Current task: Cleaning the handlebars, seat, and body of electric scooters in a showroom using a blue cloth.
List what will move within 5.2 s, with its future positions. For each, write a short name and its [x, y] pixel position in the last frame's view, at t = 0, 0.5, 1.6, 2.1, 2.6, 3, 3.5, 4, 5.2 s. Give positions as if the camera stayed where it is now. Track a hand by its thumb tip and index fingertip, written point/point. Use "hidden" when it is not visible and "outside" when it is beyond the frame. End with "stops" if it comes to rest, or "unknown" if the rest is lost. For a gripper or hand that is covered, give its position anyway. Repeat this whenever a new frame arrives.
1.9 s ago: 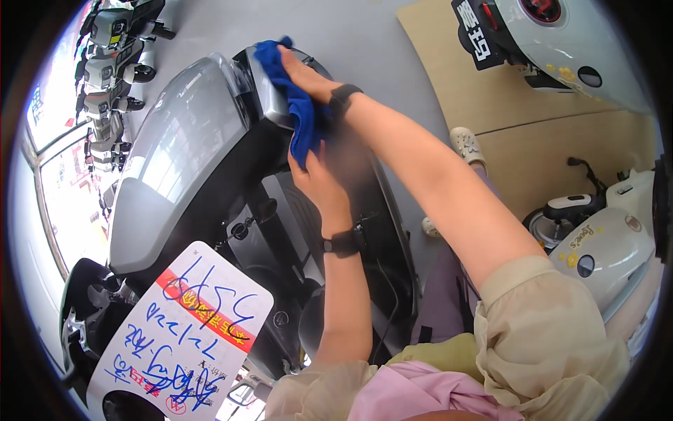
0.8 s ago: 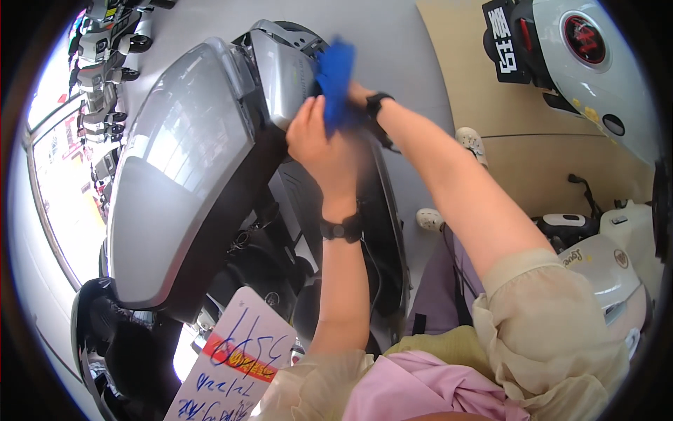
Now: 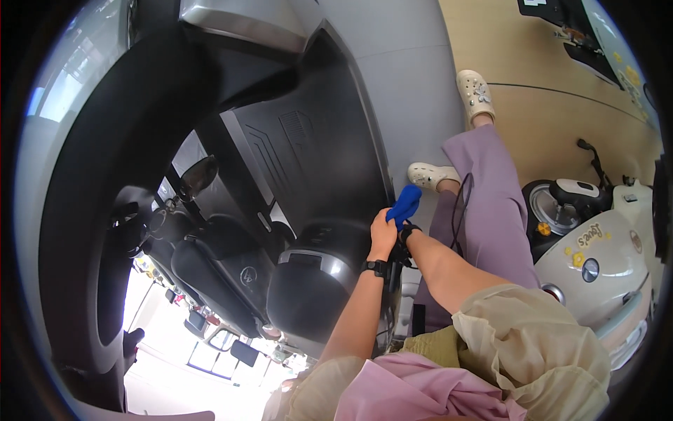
blue cloth: [405, 204] [360, 36] [175, 87] [391, 5] hidden hidden hidden hidden hidden
pink and white hanging price tag: [168, 417] [168, 417] [168, 417] [168, 417] [168, 417] [168, 417] hidden [166, 363] [138, 264]
left hand: [390, 213]/[390, 205] [365, 106]/[356, 79] [241, 275]/[157, 243] [411, 312]/[361, 249] outside unknown
right hand: [385, 186]/[382, 188] [347, 58]/[339, 62] [169, 110]/[170, 121] [204, 14]/[208, 38] unknown

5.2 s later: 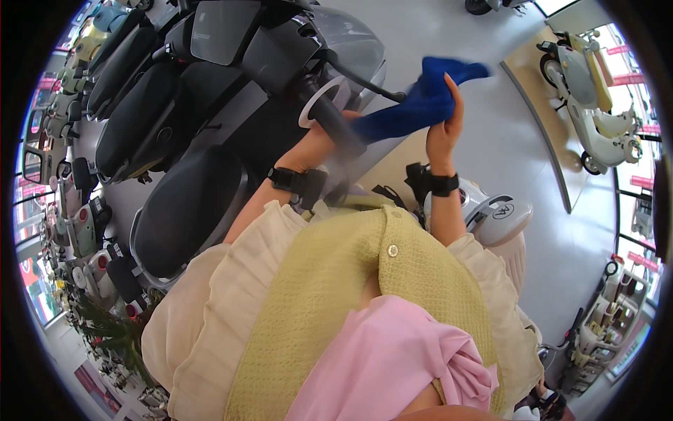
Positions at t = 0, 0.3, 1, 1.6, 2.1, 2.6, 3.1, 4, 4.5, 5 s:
blue cloth: [421, 107] [369, 58] [361, 21] [361, 65] [312, 43] [337, 22] [344, 24] outside outside [302, 16]
pink and white hanging price tag: [328, 107] [312, 108] [305, 87] [315, 83] [330, 70] [335, 68] [333, 77] stops
left hand: [354, 136]/[358, 117] [329, 126]/[342, 104] [267, 94]/[331, 84] [271, 103]/[329, 119] [275, 115]/[334, 121] [273, 139]/[308, 123] [269, 155]/[280, 137] [363, 115]/[375, 123] outside outside
right hand: [439, 103]/[445, 78] [341, 72]/[315, 43] [365, 7]/outside [362, 20]/[356, 3] [312, 34]/[295, 8] [344, 35]/[324, 18] [345, 30]/[326, 15] outside outside [311, 31]/[283, 25]

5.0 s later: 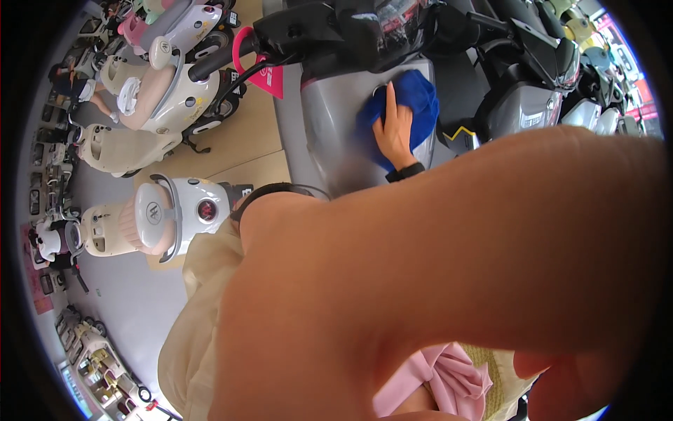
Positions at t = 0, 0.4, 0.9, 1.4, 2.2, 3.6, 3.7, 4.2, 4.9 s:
blue cloth: [404, 114] [396, 105] [407, 132] [380, 118] [349, 46] [373, 49] [383, 58] [393, 29] [365, 57]
left hand: [454, 317]/[459, 304] [397, 370]/[432, 360] [380, 134]/[381, 109] [356, 107]/[356, 85] outside [407, 50]/[412, 25] [400, 56]/[401, 30] outside [360, 51]/[346, 21]
right hand: [381, 116]/[390, 83] [390, 92]/[412, 60] [398, 132]/[404, 110] [444, 96]/[446, 82] [398, 11]/outside [430, 14]/[435, 3] [430, 27]/[432, 15] outside [378, 34]/[398, 5]

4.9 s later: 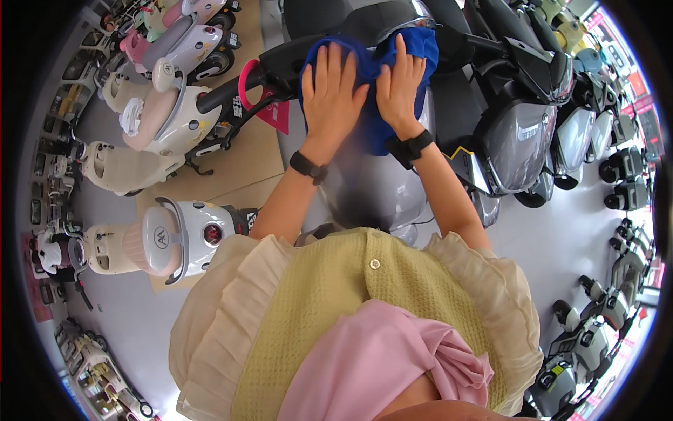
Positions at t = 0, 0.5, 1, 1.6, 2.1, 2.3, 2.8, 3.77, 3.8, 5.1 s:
blue cloth: [368, 89] [338, 89] [354, 138] [370, 154] [371, 140] [371, 141] [369, 171] [338, 137] [339, 137] [365, 196]
left hand: [363, 84]/[350, 54] [298, 58]/[285, 43] [356, 156]/[354, 138] [344, 150]/[341, 132] [360, 99]/[352, 94] [359, 113]/[353, 96] [356, 176]/[323, 151] [334, 87]/[336, 81] [334, 85]/[336, 78] [360, 211]/[350, 191]
right hand: [380, 66]/[399, 36] [317, 62]/[310, 37] [361, 158]/[359, 145] [398, 141]/[414, 122] [404, 91]/[421, 81] [408, 102]/[429, 90] [406, 164]/[427, 149] [336, 109]/[343, 96] [336, 107]/[343, 96] [378, 211]/[374, 195]

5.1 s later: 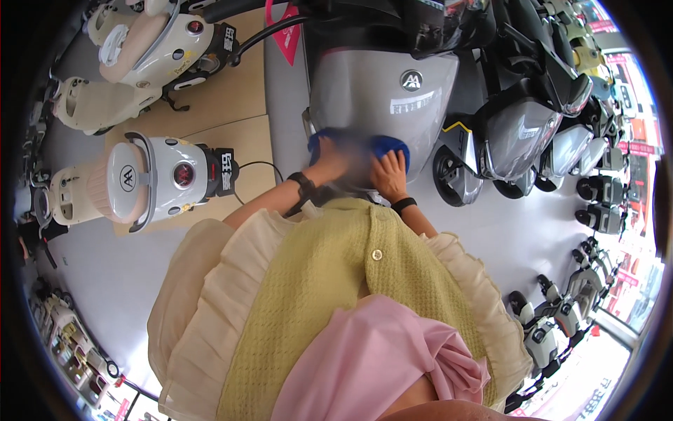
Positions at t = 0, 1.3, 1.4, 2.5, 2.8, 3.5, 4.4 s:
blue cloth: [360, 151] [393, 97] [390, 100] [338, 140] [335, 114] [347, 88] [339, 168]
left hand: [351, 165]/[342, 143] [426, 82]/[431, 58] [428, 84]/[431, 58] [354, 179]/[371, 162] [344, 121]/[332, 89] [332, 63]/[323, 49] [338, 166]/[342, 158]
right hand: [372, 169]/[371, 151] [448, 77]/[440, 72] [444, 89]/[437, 82] [331, 168]/[325, 161] [349, 149]/[333, 145] [359, 86]/[372, 81] [345, 182]/[342, 174]

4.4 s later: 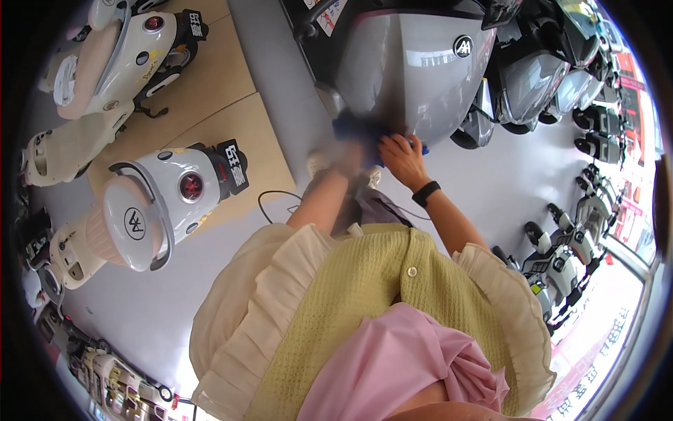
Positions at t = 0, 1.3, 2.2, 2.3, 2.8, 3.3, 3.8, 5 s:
blue cloth: [370, 137] [401, 150] [412, 93] [410, 96] [427, 89] [510, 81] [536, 67] [541, 71]
left hand: [366, 134]/[365, 124] [397, 153]/[398, 144] [414, 104]/[408, 80] [415, 108]/[408, 85] [436, 65]/[423, 57] [508, 67]/[509, 55] [529, 65]/[530, 49] [537, 72]/[541, 66]
right hand: [386, 153]/[381, 145] [432, 156]/[434, 152] [431, 105]/[447, 85] [433, 110]/[449, 93] [457, 94]/[461, 86] [535, 97]/[541, 94] [540, 72]/[552, 68] [547, 84]/[555, 77]

